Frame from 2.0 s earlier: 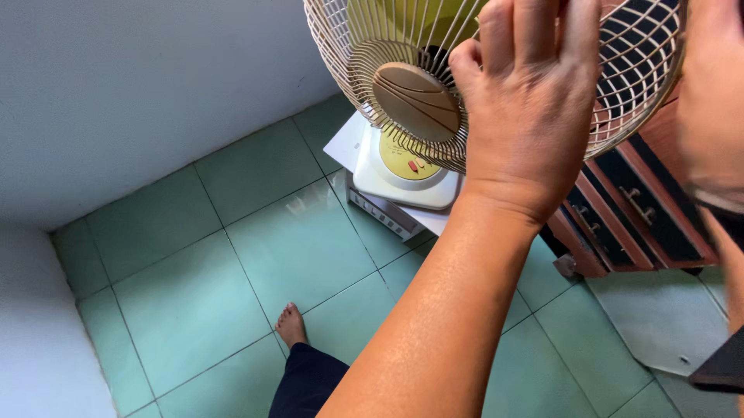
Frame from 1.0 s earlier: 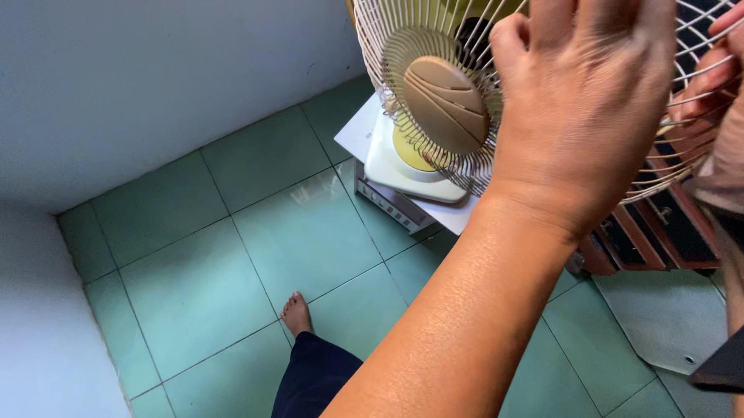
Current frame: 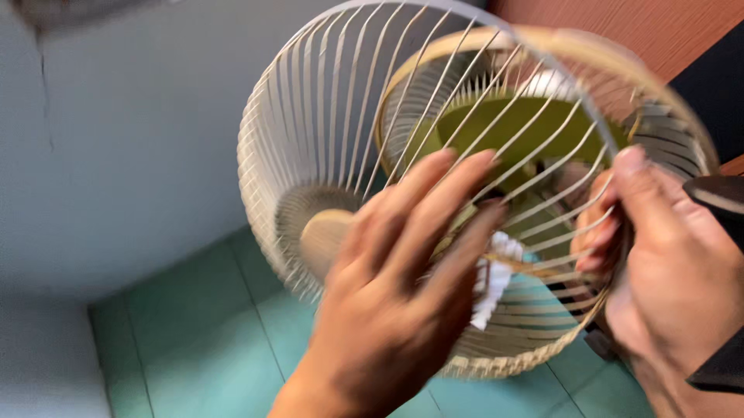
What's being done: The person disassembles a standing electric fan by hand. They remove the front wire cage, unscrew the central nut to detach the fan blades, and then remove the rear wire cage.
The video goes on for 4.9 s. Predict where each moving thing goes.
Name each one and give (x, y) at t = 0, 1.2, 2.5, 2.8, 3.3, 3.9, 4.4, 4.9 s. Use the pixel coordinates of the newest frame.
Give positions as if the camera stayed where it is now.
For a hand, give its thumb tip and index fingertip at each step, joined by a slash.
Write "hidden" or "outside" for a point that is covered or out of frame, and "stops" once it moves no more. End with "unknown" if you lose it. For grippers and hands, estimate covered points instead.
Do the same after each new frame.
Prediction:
front wire fan cage: (413, 157) outside outside outside outside stops
black blade nut: (525, 192) (525, 192) (525, 192) (525, 192) (525, 192) (525, 192) (552, 215) (555, 209)
green fan blades: (511, 145) (511, 145) (511, 145) (511, 145) (511, 145) (511, 145) (552, 192) (548, 188)
left hand: (463, 268)/(486, 200) outside outside outside (315, 4)/outside (507, 220)/(480, 209) (565, 203)/(540, 200) (564, 198)/(543, 208)
right hand: (635, 158)/(608, 204) outside outside outside (390, 84)/(379, 89) (544, 237)/(513, 241) (538, 236)/(518, 241) (527, 230)/(516, 244)

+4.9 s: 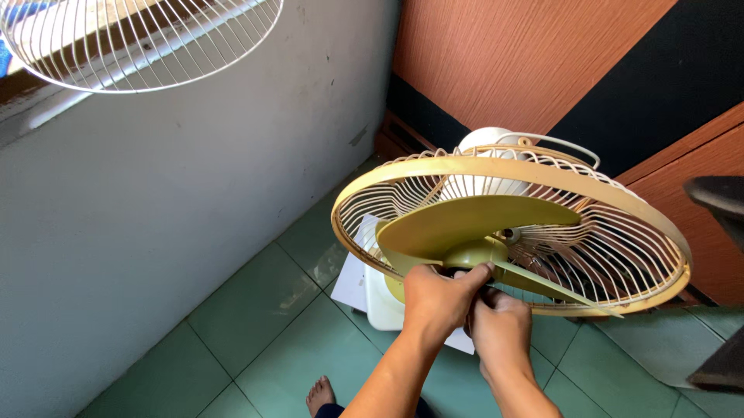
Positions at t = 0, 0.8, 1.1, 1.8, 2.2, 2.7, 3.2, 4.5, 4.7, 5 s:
black blade nut: (479, 290) (479, 279) (478, 279) (469, 278) (472, 278) (461, 279) (455, 274) (450, 276) (449, 270) (443, 273)
green fan blades: (474, 246) (479, 247) (476, 245) (472, 242) (469, 245) (466, 245) (461, 240) (461, 241) (459, 235) (457, 235)
left hand: (488, 265)/(473, 271) (476, 257)/(473, 273) (475, 257)/(472, 275) (472, 252)/(468, 282) (466, 255)/(467, 275) (463, 258)/(464, 281) (449, 251)/(450, 273) (437, 249)/(442, 273) (439, 244)/(445, 277) (443, 247)/(447, 266)
right hand: (467, 282)/(459, 298) (474, 281)/(467, 293) (472, 279)/(463, 295) (485, 280)/(466, 302) (467, 277)/(452, 282) (479, 286)/(456, 281) (470, 277)/(444, 275) (463, 277)/(436, 275) (468, 281)/(436, 280) (455, 274)/(436, 276)

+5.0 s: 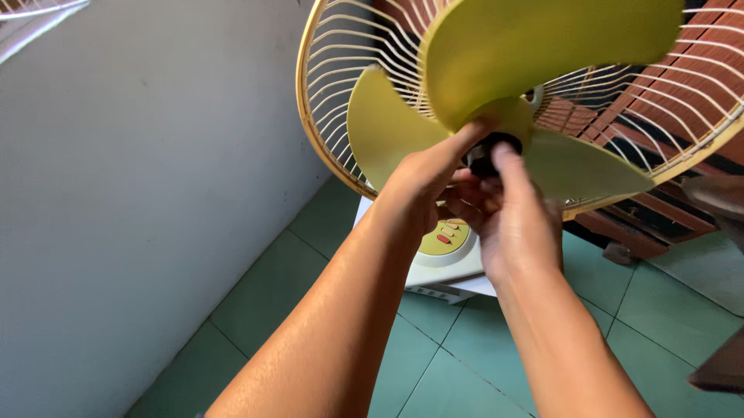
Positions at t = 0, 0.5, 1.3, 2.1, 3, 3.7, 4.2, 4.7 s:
black blade nut: (491, 156) (493, 155) (497, 135) (490, 140) (479, 147) (476, 148) (473, 146) (479, 143)
green fan blades: (498, 110) (496, 110) (497, 105) (495, 102) (489, 111) (484, 115) (482, 110) (483, 107)
left hand: (486, 117)/(490, 154) (489, 114)/(483, 162) (510, 146)/(498, 165) (502, 133)/(502, 155) (495, 152)/(455, 156) (507, 152)/(445, 155) (488, 147)/(435, 154) (506, 150)/(445, 149)
right hand: (508, 147)/(480, 167) (519, 150)/(468, 170) (562, 142)/(588, 131) (549, 134)/(573, 116) (536, 145)/(549, 90) (530, 148)/(537, 105) (531, 145)/(529, 116) (531, 144)/(526, 115)

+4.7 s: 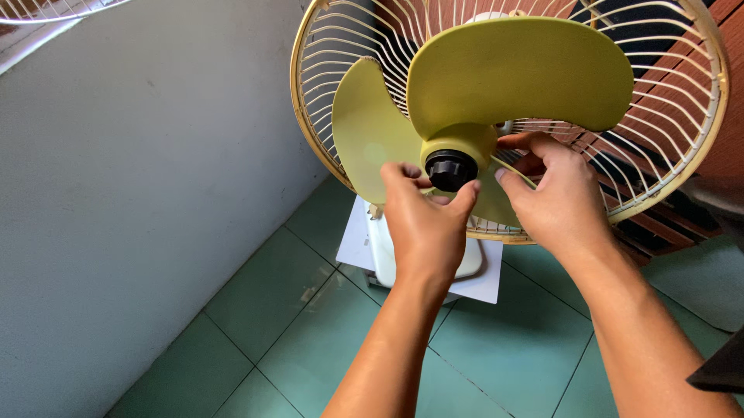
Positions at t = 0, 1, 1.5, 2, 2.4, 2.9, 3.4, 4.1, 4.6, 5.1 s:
left hand: (475, 178)/(420, 172) (471, 175)/(421, 154) (444, 154)/(444, 177) (435, 146)/(452, 171) (482, 166)/(415, 159) (480, 174)/(421, 159) (478, 170)/(419, 156) (457, 147)/(432, 170) (437, 144)/(445, 168) (447, 144)/(434, 163)
right hand: (501, 172)/(498, 145) (501, 173)/(501, 133) (501, 173)/(498, 136) (502, 172)/(501, 135) (501, 173)/(500, 135) (495, 173)/(509, 128) stops

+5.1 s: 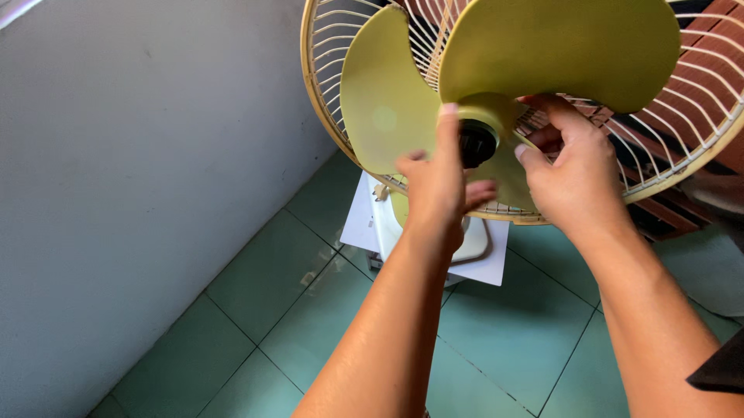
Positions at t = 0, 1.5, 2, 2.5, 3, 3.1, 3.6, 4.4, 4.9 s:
black blade nut: (474, 143) (478, 147) (471, 148) (456, 146) (419, 192) (386, 184) (397, 198) hidden hidden
left hand: (462, 120)/(445, 141) (479, 123)/(458, 139) (490, 147)/(431, 123) (484, 147)/(429, 124) (398, 159)/(406, 163) (362, 147)/(380, 160) (362, 137)/(385, 146) (127, 6)/(202, 14) outside
right hand: (522, 148)/(525, 100) (524, 154)/(528, 103) (523, 150)/(526, 100) (526, 147)/(531, 99) (525, 144)/(535, 94) (524, 144)/(536, 96) (533, 190)/(528, 159) (258, 140)/outside outside

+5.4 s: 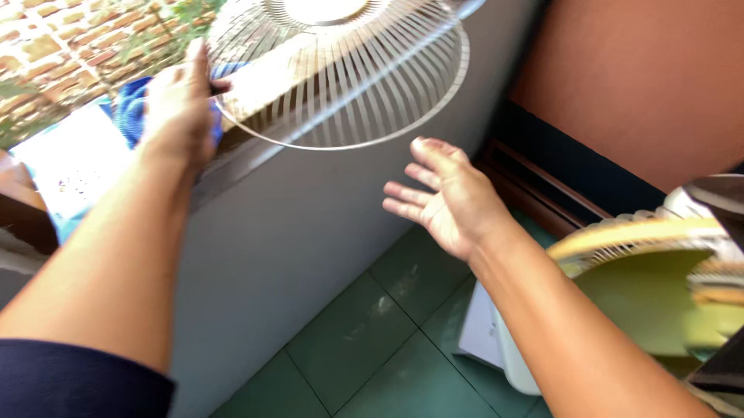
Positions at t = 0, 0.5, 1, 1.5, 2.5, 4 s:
black blade nut: (216, 87) (203, 64) (208, 91) (212, 96) (329, 144) hidden
green fan blades: (657, 308) (657, 308) (657, 308) (657, 308) (657, 308) (693, 303)
left hand: (201, 40)/(215, 67) (237, 60)/(213, 59) (239, 114)/(198, 95) (247, 114)/(182, 66) (677, 352)/(667, 329) (709, 310)/(718, 297)
right hand: (422, 141)/(419, 138) (425, 87)/(418, 90) (429, 89)/(419, 92) (440, 96)/(429, 101) outside (731, 349)/(740, 333)

